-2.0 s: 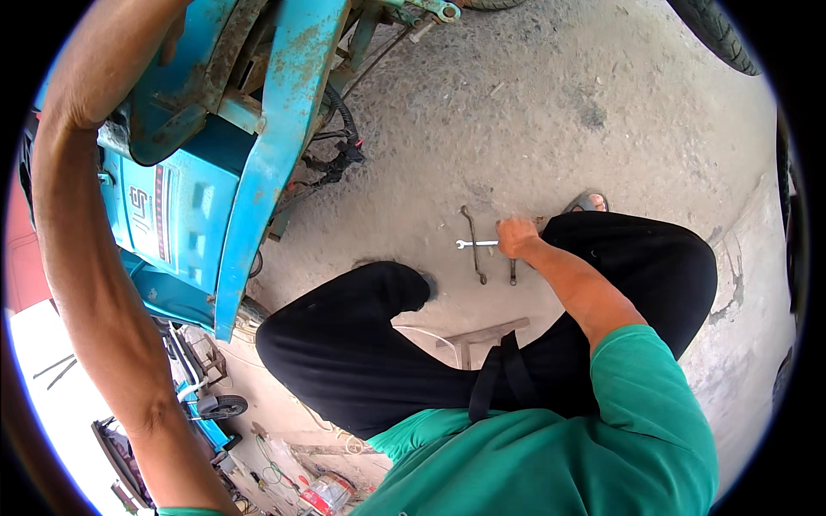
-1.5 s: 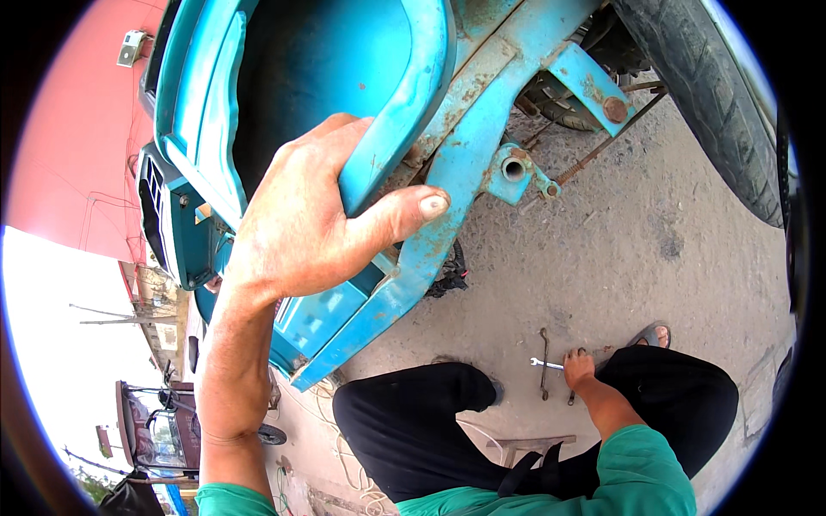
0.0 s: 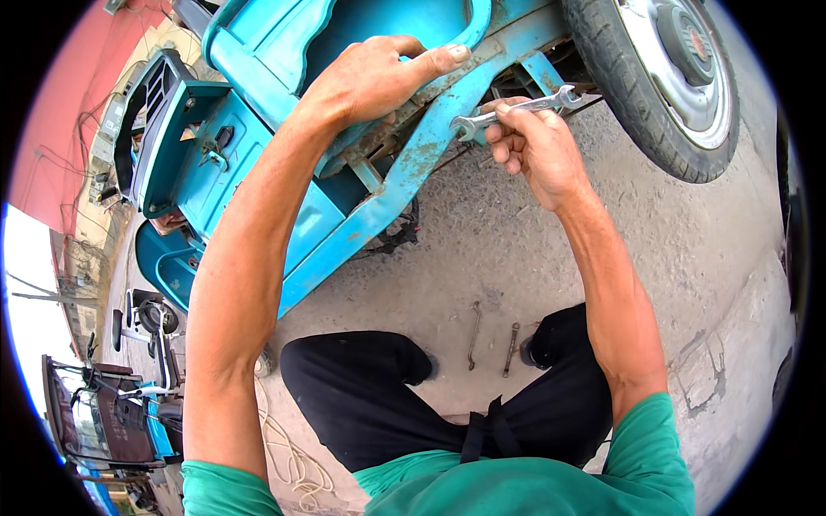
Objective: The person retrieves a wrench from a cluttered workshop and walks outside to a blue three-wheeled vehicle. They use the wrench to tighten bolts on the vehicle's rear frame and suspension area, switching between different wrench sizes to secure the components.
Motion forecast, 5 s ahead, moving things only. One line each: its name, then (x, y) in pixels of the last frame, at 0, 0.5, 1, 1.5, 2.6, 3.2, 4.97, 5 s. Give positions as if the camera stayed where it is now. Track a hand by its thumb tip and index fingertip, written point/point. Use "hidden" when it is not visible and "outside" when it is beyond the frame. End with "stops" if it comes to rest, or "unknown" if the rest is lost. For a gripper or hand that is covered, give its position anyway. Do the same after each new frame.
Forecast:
silver open-end wrench: (516, 111) (482, 75) (467, 67) (392, 145) (466, 76) (466, 74) (508, 107) (476, 105)
left hand: (460, 64)/(417, 63) (454, 64)/(415, 72) (455, 63)/(417, 73) (448, 53)/(412, 72) (450, 71)/(409, 80) (447, 71)/(406, 64) (394, 177)/(388, 130) (417, 201)/(414, 159)
right hand: (501, 108)/(487, 119) (462, 73)/(451, 85) (451, 67)/(439, 78) (404, 123)/(409, 111) (464, 66)/(445, 76) (445, 74)/(438, 83) (496, 125)/(486, 123) (498, 125)/(488, 124)

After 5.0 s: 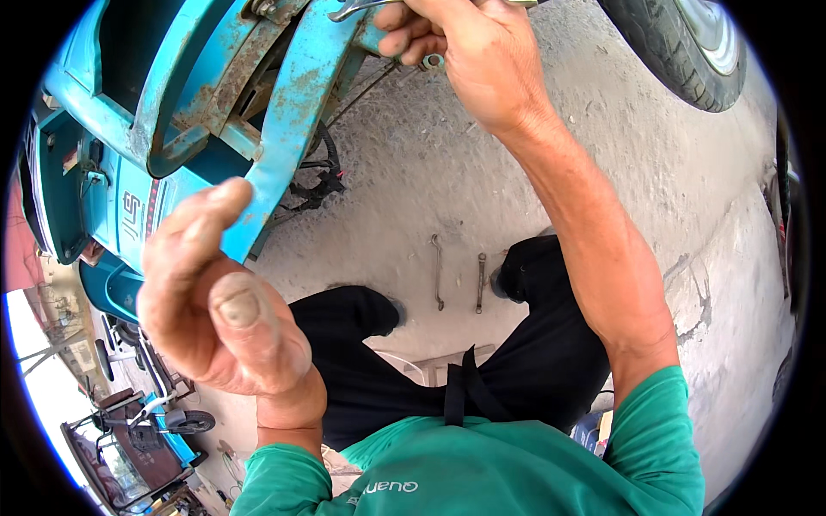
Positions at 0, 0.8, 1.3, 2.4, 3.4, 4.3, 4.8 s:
silver open-end wrench: (381, 3) (496, 36) (503, 54) (478, 29) (446, 33) outside (247, 82)
dark offset ring wrench: (480, 284) (480, 284) (482, 278) (73, 285) (162, 39) (162, 32) (167, 30)
left hand: (249, 208)/(232, 126) (466, 275)/(461, 280) (488, 274)/(481, 272) (124, 273)/(112, 173) (169, 42)/(203, 10) (172, 44)/(210, 14) (182, 42)/(208, 23)
right hand: (420, 26)/(405, 27) (477, 55)/(459, 55) (508, 49)/(482, 43) (478, 24)/(445, 18) (430, 32)/(407, 35) outside (253, 80)/(253, 60)

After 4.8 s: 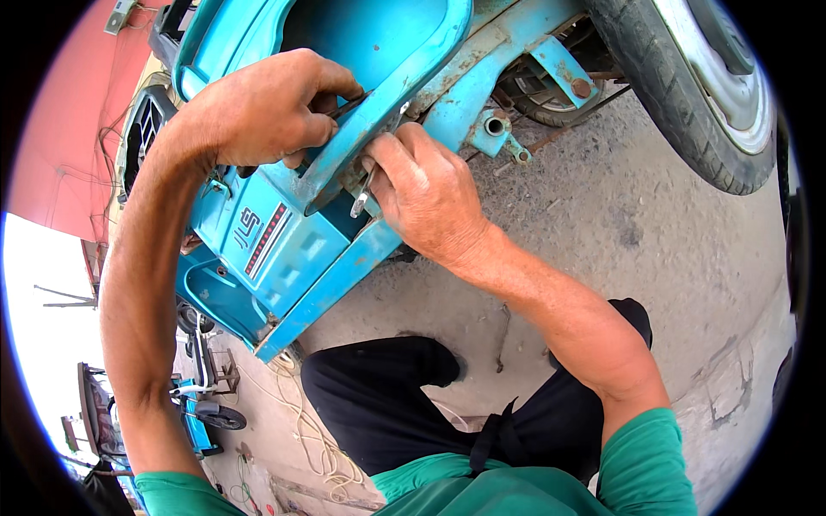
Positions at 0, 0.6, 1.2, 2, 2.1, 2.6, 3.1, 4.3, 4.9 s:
silver open-end wrench: (378, 163) (381, 190) (461, 73) (371, 153) (368, 152) (462, 109) (463, 71) (369, 154) (475, 82)
dark offset ring wrench: (329, 117) (289, 155) (294, 161) (296, 170) (294, 170) (299, 161) (296, 163) (297, 165) (304, 156)
left hand: (331, 120)/(346, 103) (336, 113)/(344, 109) (364, 82)/(366, 100) (377, 82)/(377, 103) (373, 84)/(371, 104) (379, 79)/(373, 95) (380, 82)/(376, 93) (372, 85)/(376, 90) (377, 81)/(380, 91)
right hand: (381, 160)/(384, 147) (369, 190)/(382, 178) (457, 63)/(432, 81) (368, 192)/(369, 177) (366, 193)/(367, 177) (463, 94)/(445, 116) (476, 55)/(457, 74) (360, 203)/(359, 190) (515, 64)/(490, 78)

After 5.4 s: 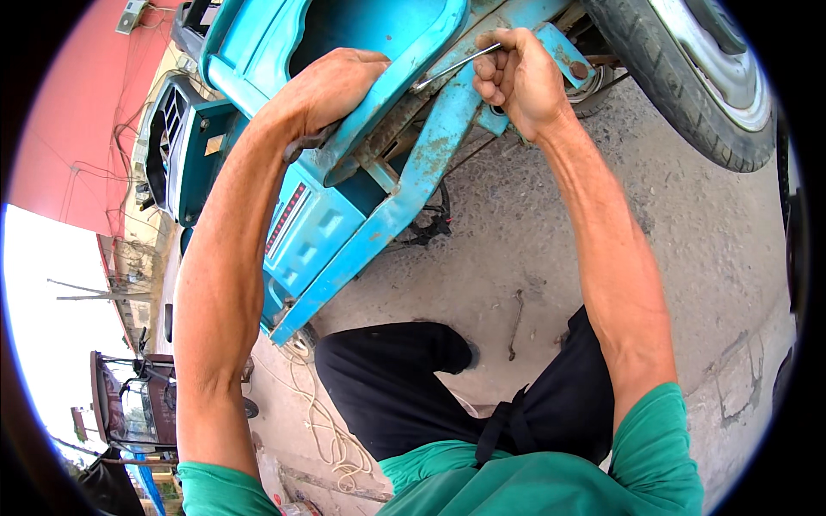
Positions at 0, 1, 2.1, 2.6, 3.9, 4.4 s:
silver open-end wrench: (465, 61) (391, 139) (461, 65) (391, 129) (468, 55) (399, 137)
right hand: (503, 35)/(476, 47) (377, 186)/(376, 173) (455, 58)/(461, 62) (383, 179)/(377, 166) (487, 32)/(477, 46) (391, 171)/(392, 153)

